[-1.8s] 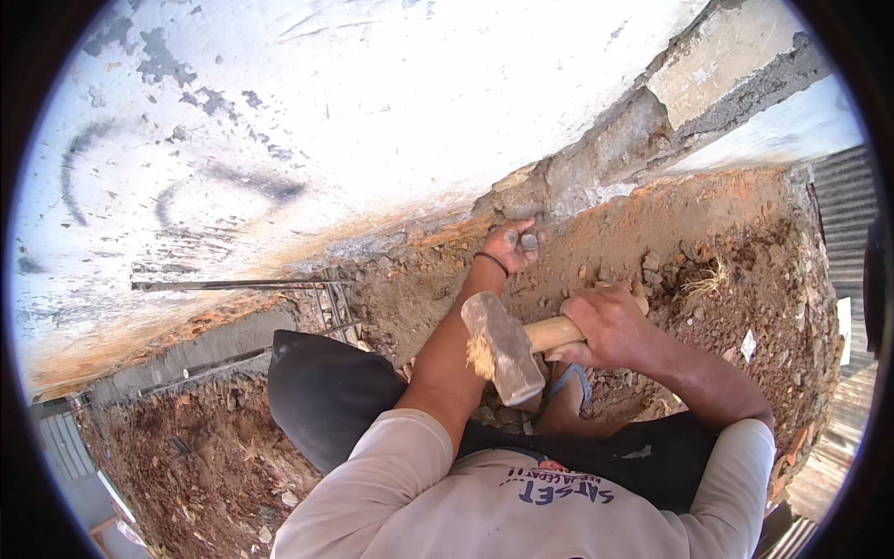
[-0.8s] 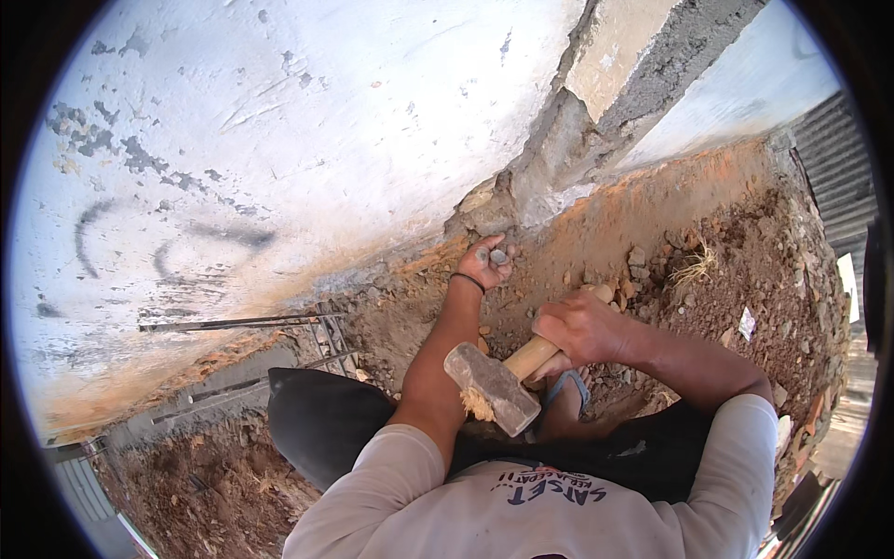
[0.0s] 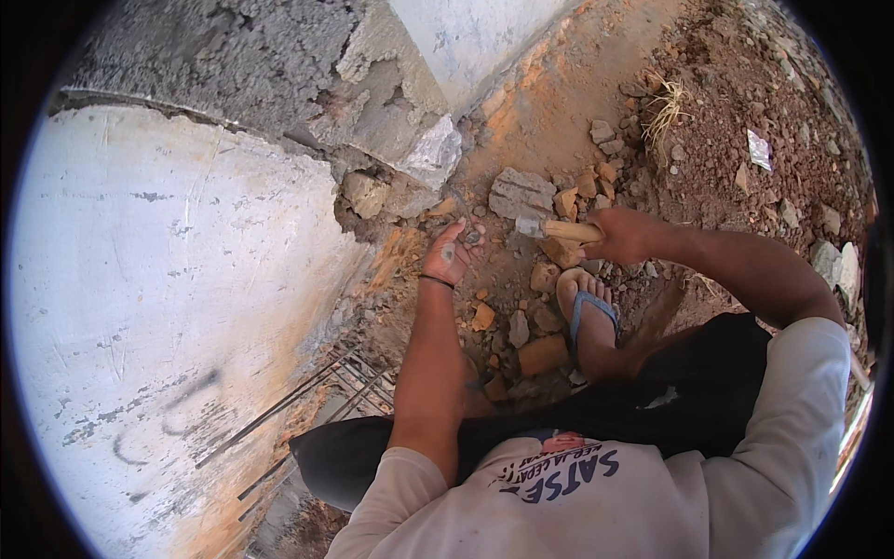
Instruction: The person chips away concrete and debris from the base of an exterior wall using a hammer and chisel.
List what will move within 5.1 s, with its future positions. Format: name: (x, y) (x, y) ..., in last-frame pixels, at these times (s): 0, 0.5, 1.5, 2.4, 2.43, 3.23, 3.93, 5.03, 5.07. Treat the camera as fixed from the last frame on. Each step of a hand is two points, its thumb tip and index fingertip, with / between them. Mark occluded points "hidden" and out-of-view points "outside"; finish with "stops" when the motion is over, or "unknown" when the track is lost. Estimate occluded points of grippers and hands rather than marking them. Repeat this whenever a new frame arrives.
wooden-handled hammer: (559, 229) (581, 198) (581, 216) (582, 211) (583, 212) (523, 243) (513, 323) (505, 295) (501, 257)
steel chisel: (468, 232) (455, 224) (450, 230) (487, 124) (485, 119) (381, 303) (336, 336) (351, 302) (348, 305)
left hand: (461, 218)/(474, 217) (452, 209)/(465, 216) (451, 220)/(456, 227) (475, 126)/(467, 123) (478, 114)/(470, 111) (375, 303)/(367, 302) (318, 345)/(316, 348) (333, 320)/(332, 322) (336, 316)/(335, 318)
right hand: (587, 255)/(595, 232) (583, 234)/(587, 224) (579, 240)/(580, 238) (582, 238)/(584, 239) (584, 238)/(586, 239) (543, 256)/(544, 236) (525, 299)/(524, 271) (517, 271)/(516, 245) (516, 241)/(520, 219)

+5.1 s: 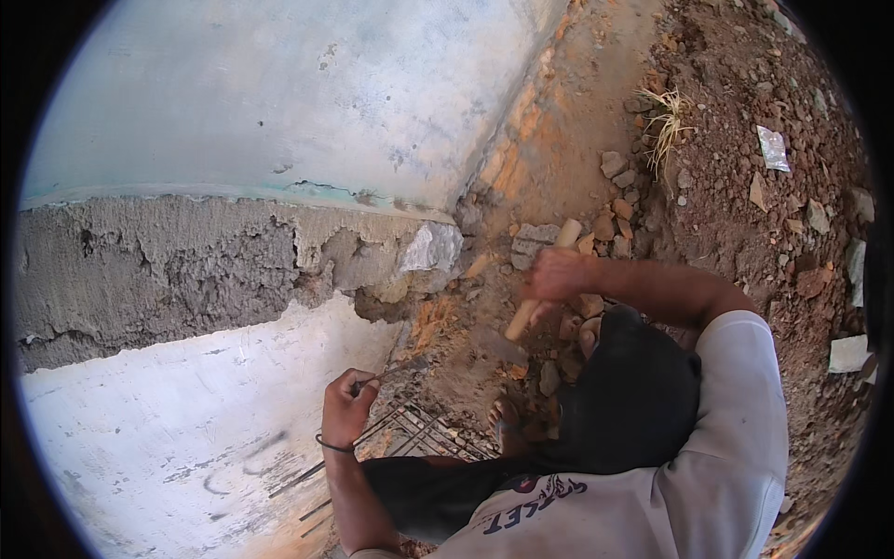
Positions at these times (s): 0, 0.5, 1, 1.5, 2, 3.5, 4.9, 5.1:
wooden-handled hammer: (522, 317) (533, 366) (531, 370) (538, 356) (573, 284) hidden (570, 280) (574, 281)
steel chisel: (386, 376) (396, 368) (395, 362) (406, 356) (413, 362) hidden hidden (412, 375)
left hand: (376, 386)/(375, 387) (381, 381)/(381, 380) (384, 371)/(384, 371) (393, 364)/(391, 362) (406, 368)/(407, 361) (441, 340)/(439, 321) (417, 389)/(412, 377) (414, 391)/(411, 382)
right hand: (535, 302)/(539, 277) (538, 339)/(540, 311) (539, 330)/(541, 302) (545, 330)/(546, 304) (577, 284)/(589, 267) unknown

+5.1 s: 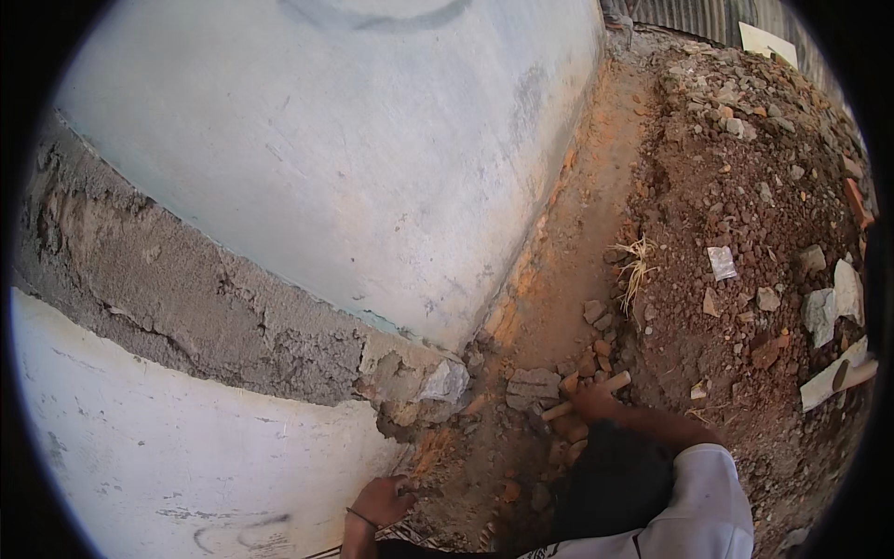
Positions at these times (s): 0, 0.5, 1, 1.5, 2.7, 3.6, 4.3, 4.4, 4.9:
wooden-handled hammer: (560, 411) (522, 497) (531, 487) (524, 441) (529, 498) (550, 351) (509, 369) (523, 364) (514, 380)
steel chisel: (413, 485) (396, 483) (393, 488) (400, 480) (403, 481) (418, 474) (436, 491) stops
left hand: (415, 498)/(412, 491) (388, 488)/(385, 485) (385, 494)/(384, 491) (390, 485)/(389, 483) (394, 488)/(392, 485) (409, 482)/(409, 477) (427, 494)/(425, 492) stops
right hand: (581, 409)/(575, 396) (537, 479)/(531, 460) (548, 474)/(547, 454) (537, 444)/(551, 425) (535, 474)/(534, 455) (556, 371)/(568, 362) (512, 393)/(513, 390) (522, 393)/(522, 392) (515, 406)/(517, 405)

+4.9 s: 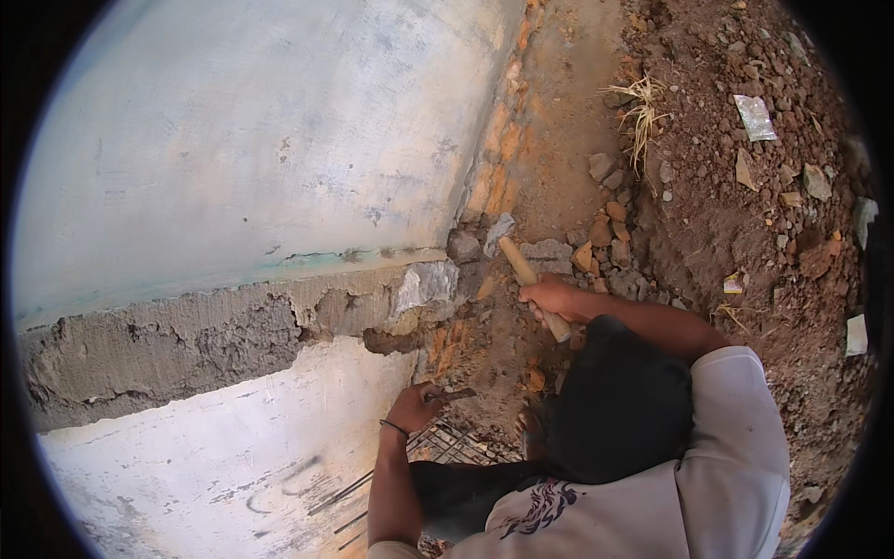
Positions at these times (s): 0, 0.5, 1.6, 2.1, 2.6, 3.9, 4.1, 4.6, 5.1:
wooden-handled hammer: (518, 263) (537, 348) (545, 385) (541, 393) (541, 362) (525, 277) (558, 220) (578, 255) (585, 204)
steel chisel: (448, 397) (431, 394) (426, 393) (422, 395) (421, 397) (426, 393) (435, 372) (444, 379) (452, 385)
left hand: (440, 403)/(438, 400) (422, 403)/(421, 398) (418, 402)/(418, 397) (416, 403)/(416, 398) (413, 403)/(414, 399) (420, 400)/(419, 398) (434, 384)/(436, 382) (476, 366)/(480, 371) (447, 392)/(445, 396)
right hand: (523, 294)/(527, 291) (553, 304)/(545, 299) (554, 326)/(548, 325) (565, 317)/(559, 312) (569, 333)/(563, 326) (559, 270)/(553, 265) (590, 233)/(588, 225) (601, 282)/(606, 270) (585, 234)/(592, 243)

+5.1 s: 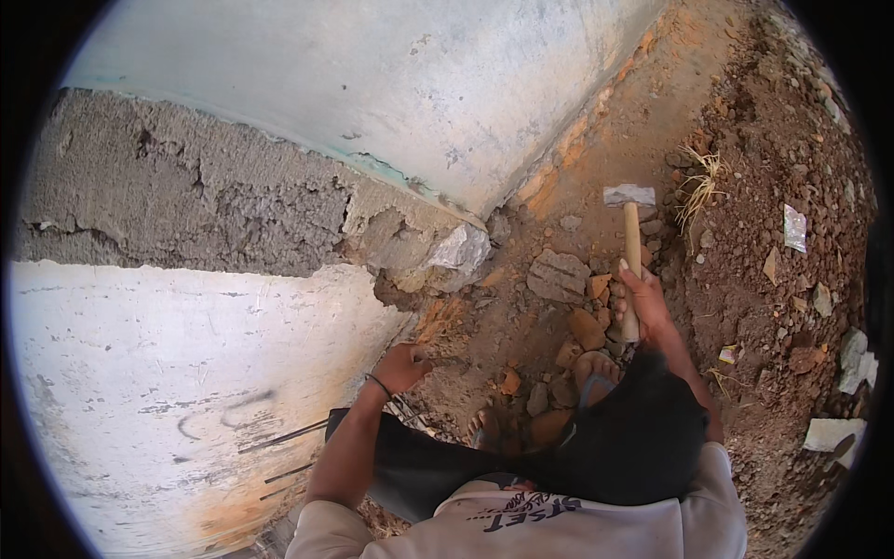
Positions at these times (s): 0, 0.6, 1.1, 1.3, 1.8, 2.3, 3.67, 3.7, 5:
wooden-handled hammer: (631, 238) (533, 285) (590, 296) (596, 302) (598, 288) (621, 264) (697, 205) (715, 205) (558, 261)
steel chisel: (434, 361) (411, 337) (521, 335) (547, 333) (516, 290) (505, 271) (499, 258) (499, 258) (511, 260)
left hand: (428, 365)/(422, 369) (413, 353)/(407, 354) (514, 323)/(520, 325) (537, 326)/(544, 326) (508, 277)/(510, 277) (500, 257)/(502, 258) (496, 245)/(501, 247) stops
right hand: (621, 264)/(623, 274) (535, 316)/(541, 318) (587, 315)/(585, 321) (588, 312)/(589, 320) (589, 307)/(592, 307) (605, 290)/(610, 279) (665, 203)/(669, 209) (653, 213)/(658, 217) (560, 291)/(564, 274)

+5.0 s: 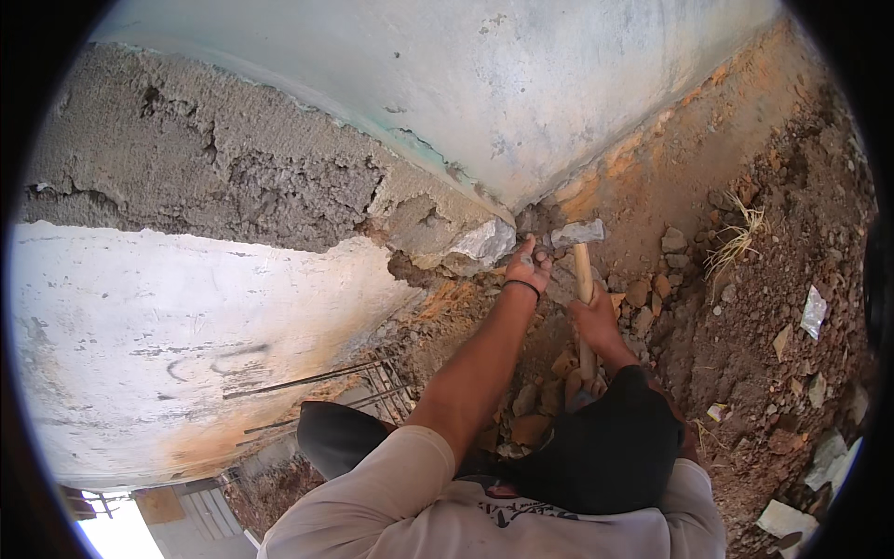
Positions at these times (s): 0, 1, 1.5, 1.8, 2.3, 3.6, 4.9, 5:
wooden-handled hammer: (583, 267) (634, 260) (736, 274) (634, 238) (613, 264) (682, 276) (635, 268) (601, 273)
steel chisel: (535, 252) (545, 248) (535, 247) (530, 254) (539, 259) (516, 252) (521, 248) (519, 256)
right hand: (578, 297)/(586, 281) (618, 278)/(628, 269) (687, 261)/(699, 253) (612, 277)/(620, 265) (598, 287)/(606, 274) (646, 285)/(655, 283) (608, 285)/(618, 279) (590, 293)/(596, 283)

